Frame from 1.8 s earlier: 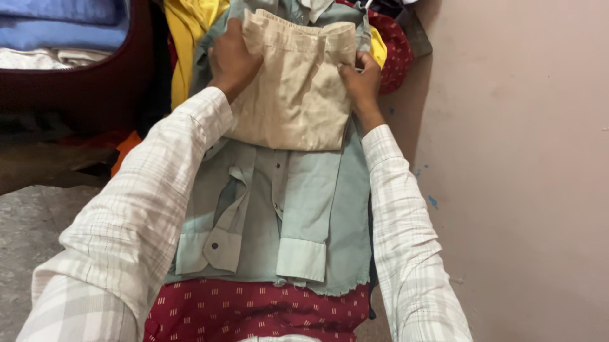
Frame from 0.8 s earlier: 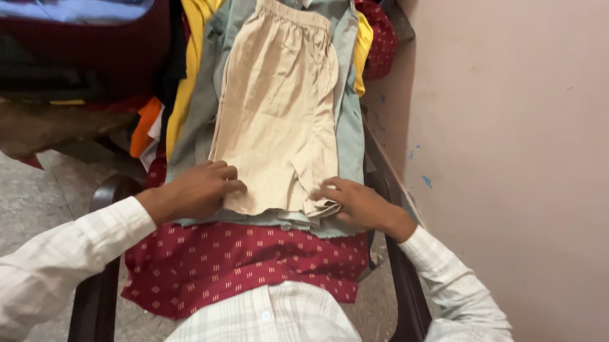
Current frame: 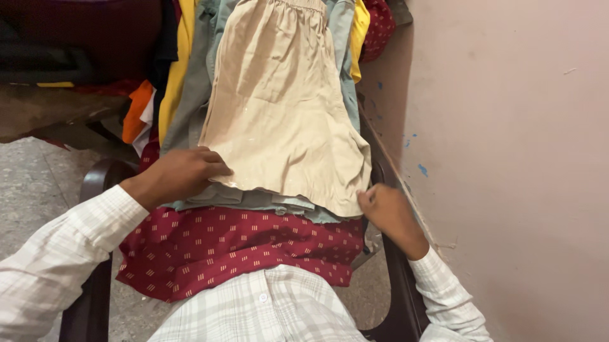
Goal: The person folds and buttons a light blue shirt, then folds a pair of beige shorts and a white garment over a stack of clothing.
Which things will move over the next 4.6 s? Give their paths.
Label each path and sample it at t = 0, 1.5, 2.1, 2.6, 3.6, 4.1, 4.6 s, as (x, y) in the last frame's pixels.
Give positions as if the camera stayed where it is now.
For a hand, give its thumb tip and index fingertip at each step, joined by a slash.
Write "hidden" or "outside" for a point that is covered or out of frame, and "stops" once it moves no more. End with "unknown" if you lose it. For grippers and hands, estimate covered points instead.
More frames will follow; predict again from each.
beige shorts: (284, 109) (257, 105) (226, 87) (267, 76) (270, 94) (272, 103) (270, 95)
left hand: (210, 181)/(229, 172) (205, 138)/(209, 100) (173, 142)/(175, 150) (164, 136)/(168, 144) (157, 141)/(160, 138) (205, 180)/(206, 147) (227, 155)/(233, 145)
right hand: (356, 194)/(365, 200) outside outside outside (401, 135)/(390, 133) (387, 187)/(399, 162) (389, 130)/(385, 124)

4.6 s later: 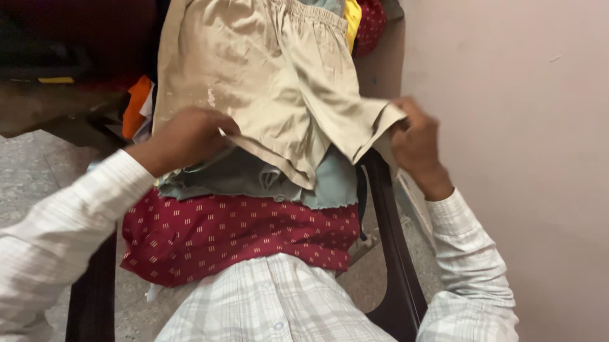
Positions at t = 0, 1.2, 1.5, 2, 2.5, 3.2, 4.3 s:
beige shorts: (271, 85) (267, 103) (270, 93) (266, 103) stops
left hand: (231, 145)/(236, 135) (230, 189)/(250, 159) (259, 170)/(272, 154) (245, 183)/(258, 173) (152, 106)/(143, 107) (269, 118)/(272, 92) (282, 143)/(273, 122)
right hand: (388, 116)/(384, 110) (315, 182)/(302, 162) (327, 150)/(326, 143) (303, 200)/(289, 169) (291, 194)/(278, 176) (299, 112)/(308, 90) (285, 145)/(291, 124)

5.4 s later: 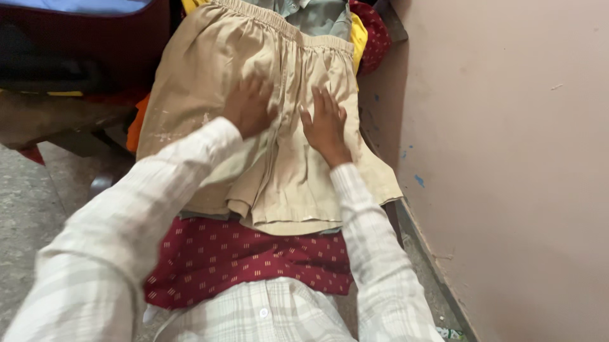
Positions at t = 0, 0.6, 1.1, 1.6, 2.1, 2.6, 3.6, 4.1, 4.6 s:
left hand: (277, 110)/(268, 85) (257, 96)/(247, 62) (274, 119)/(274, 93) (316, 161)/(309, 129) (282, 158)/(275, 131) (273, 195)/(269, 164) (165, 32)/(169, 33) outside unknown
right hand: (302, 118)/(313, 95) (270, 99)/(275, 72) (304, 107)/(310, 90) (327, 128)/(349, 114) (296, 157)/(310, 134) (271, 185)/(280, 160) (245, 165)/(251, 135) (248, 174)/(257, 140) (247, 162)/(256, 131)

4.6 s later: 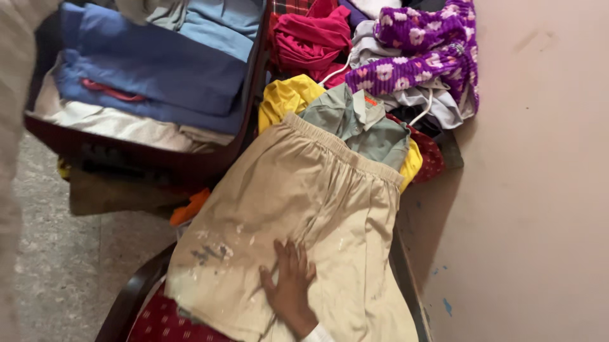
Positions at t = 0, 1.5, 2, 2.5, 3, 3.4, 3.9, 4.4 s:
white buttoned garment: hidden (298, 291) (298, 286) (302, 274) (301, 288) (301, 278) (302, 278) (312, 267)
right hand: (265, 270)/(282, 241) (339, 269)/(343, 261) (342, 286)/(345, 280) (341, 298)/(362, 288) outside/(347, 316) (346, 333)/(354, 309) (344, 312)/(349, 301) (346, 293)/(360, 268)

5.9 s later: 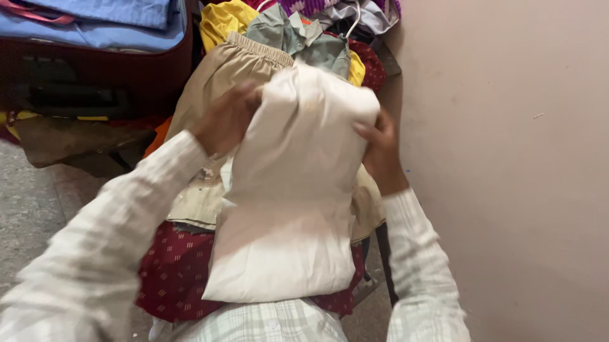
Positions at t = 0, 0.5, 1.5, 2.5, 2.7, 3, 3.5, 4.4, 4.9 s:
white buttoned garment: (293, 185) (285, 208) (289, 149) (288, 152) (295, 153) (289, 155) (292, 151) (284, 162) (276, 180)
left hand: (249, 93)/(271, 107) (270, 140)/(256, 148) (247, 173)/(243, 176) (224, 216)/(228, 201) (234, 240)/(233, 188) (245, 261)/(227, 216) (250, 254)/(246, 221) (239, 248)/(235, 249) (208, 262)/(193, 267)
right hand: (359, 126)/(352, 108) (324, 141)/(320, 149) (322, 183)/(329, 185) (337, 244)/(326, 227) (343, 242)/(337, 207) (338, 228)/(328, 206) (329, 237)/(326, 210) (332, 257)/(317, 239) (354, 274)/(346, 260)

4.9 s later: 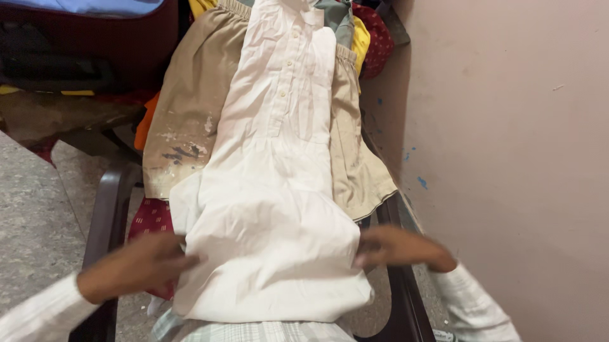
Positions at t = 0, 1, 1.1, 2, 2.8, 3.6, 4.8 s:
white buttoned garment: (274, 166) (275, 151) (279, 157) (283, 142) (277, 149) stops
left hand: (206, 253)/(192, 257) (298, 208)/(299, 175) (300, 243)/(305, 203) (307, 233)/(309, 193) (271, 109)/(272, 100) (302, 140)/(296, 149) (280, 98)/(277, 94)
right hand: (357, 260)/(348, 246) (315, 114)/(334, 103) (315, 97)/(335, 85) (293, 19)/outside (272, 88)/(290, 71) (273, 111)/(286, 87) (288, 98)/(291, 96)

